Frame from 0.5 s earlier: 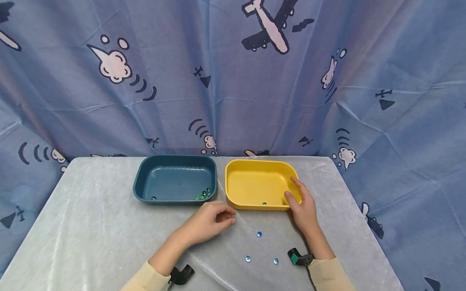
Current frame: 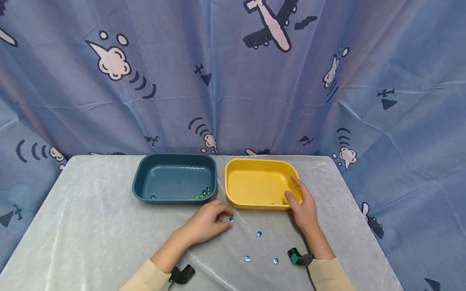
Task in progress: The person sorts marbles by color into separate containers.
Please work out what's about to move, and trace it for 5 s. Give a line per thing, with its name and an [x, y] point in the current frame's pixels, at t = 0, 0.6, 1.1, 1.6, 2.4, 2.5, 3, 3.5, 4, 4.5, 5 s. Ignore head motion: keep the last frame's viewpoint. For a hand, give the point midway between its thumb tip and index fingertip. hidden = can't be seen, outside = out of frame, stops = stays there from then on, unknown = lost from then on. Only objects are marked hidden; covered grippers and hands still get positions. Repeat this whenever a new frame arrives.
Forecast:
blue glass marble: [231, 218] [231, 218] [231, 219] [231, 219] [232, 217] [233, 218] [236, 221] [239, 215] [239, 202] [242, 185] [246, 175]
left hand: [241, 220] [241, 220] [241, 221] [241, 221] [243, 218] [243, 218] [247, 221] [249, 215] [249, 203] [251, 188] [255, 178]

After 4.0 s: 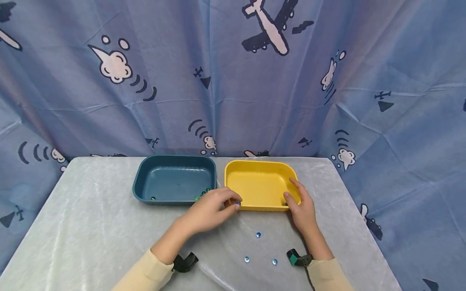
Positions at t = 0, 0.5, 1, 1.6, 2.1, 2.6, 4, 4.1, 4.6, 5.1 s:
blue glass marble: [238, 203] [241, 186] [245, 176] [229, 184] stops
left hand: [248, 204] [250, 189] [254, 179] [253, 173] [252, 175] [255, 182] [274, 230] [273, 230] [271, 234] [268, 235]

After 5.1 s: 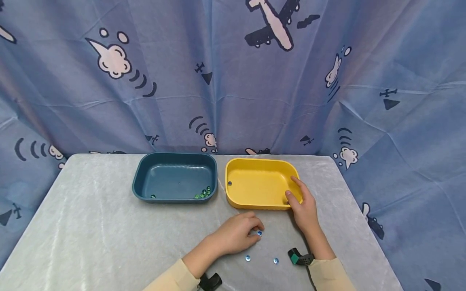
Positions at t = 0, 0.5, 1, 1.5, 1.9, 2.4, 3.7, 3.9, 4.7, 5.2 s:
blue glass marble: [259, 234] [260, 234] [260, 234] [262, 234] [264, 232] [266, 231] [267, 215] [264, 211] [255, 187] [253, 178]
left hand: [270, 234] [269, 234] [271, 235] [272, 236] [274, 235] [276, 233] [276, 216] [275, 213] [264, 191] [262, 180]

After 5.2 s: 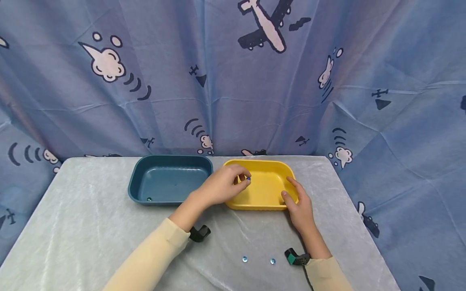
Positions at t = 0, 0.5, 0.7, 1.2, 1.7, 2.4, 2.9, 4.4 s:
blue glass marble: [248, 179] [245, 175] [243, 182] [238, 203] stops
left hand: [258, 181] [254, 178] [255, 177] [254, 178] [251, 185] [258, 210] [261, 231] [255, 261]

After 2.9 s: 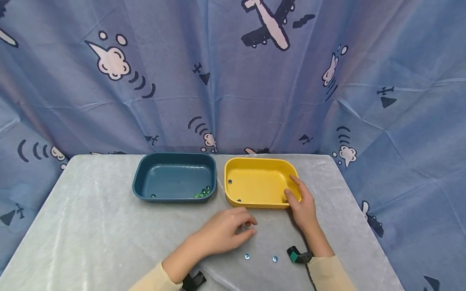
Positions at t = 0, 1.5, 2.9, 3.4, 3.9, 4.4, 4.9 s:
light blue glass marble: [247, 256] [246, 256] [249, 251] [251, 249] [252, 242] [252, 229] [254, 216]
left hand: [264, 229] [258, 259] [259, 253] [261, 251] [262, 244] [262, 231] [264, 219]

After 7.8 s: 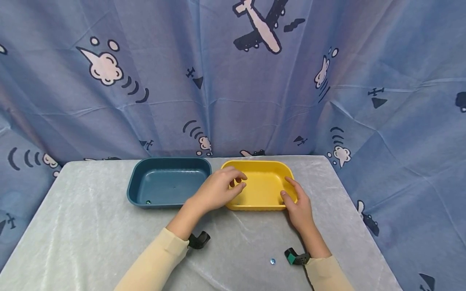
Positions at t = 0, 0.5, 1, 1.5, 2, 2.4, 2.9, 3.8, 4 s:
left hand: [253, 183] [254, 187] [262, 197] [277, 216] [290, 241] [292, 252] [290, 256] [284, 261] [282, 261]

